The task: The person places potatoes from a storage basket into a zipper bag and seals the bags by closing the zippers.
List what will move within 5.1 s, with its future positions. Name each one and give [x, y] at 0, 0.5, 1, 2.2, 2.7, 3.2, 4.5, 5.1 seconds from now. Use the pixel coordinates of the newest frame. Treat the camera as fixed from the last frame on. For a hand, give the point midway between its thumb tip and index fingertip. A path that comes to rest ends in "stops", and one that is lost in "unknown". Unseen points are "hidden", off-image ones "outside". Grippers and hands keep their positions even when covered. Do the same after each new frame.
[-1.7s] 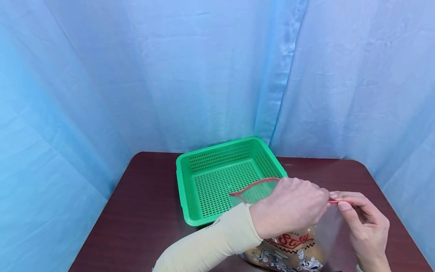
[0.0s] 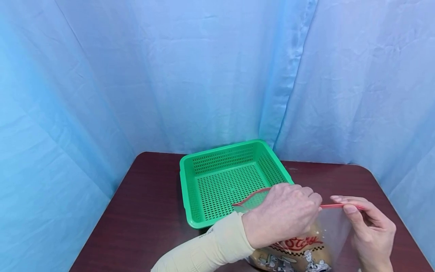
left hand: [313, 207] [308, 208] [299, 207] [295, 206] [290, 205] [288, 205] [282, 204] [278, 204]

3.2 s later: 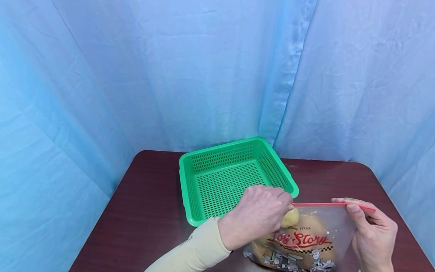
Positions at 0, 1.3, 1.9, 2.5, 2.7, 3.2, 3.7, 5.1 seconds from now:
left hand: [289, 205] [283, 204] [279, 203] [274, 204] [272, 204] [269, 204] [266, 204] [255, 205]

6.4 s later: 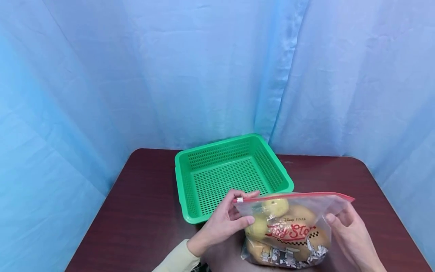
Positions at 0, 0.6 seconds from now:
clear Toy Story zipper bag of potatoes: [290, 229] [314, 233]
left hand: [255, 208] [282, 200]
right hand: [326, 200] [342, 208]

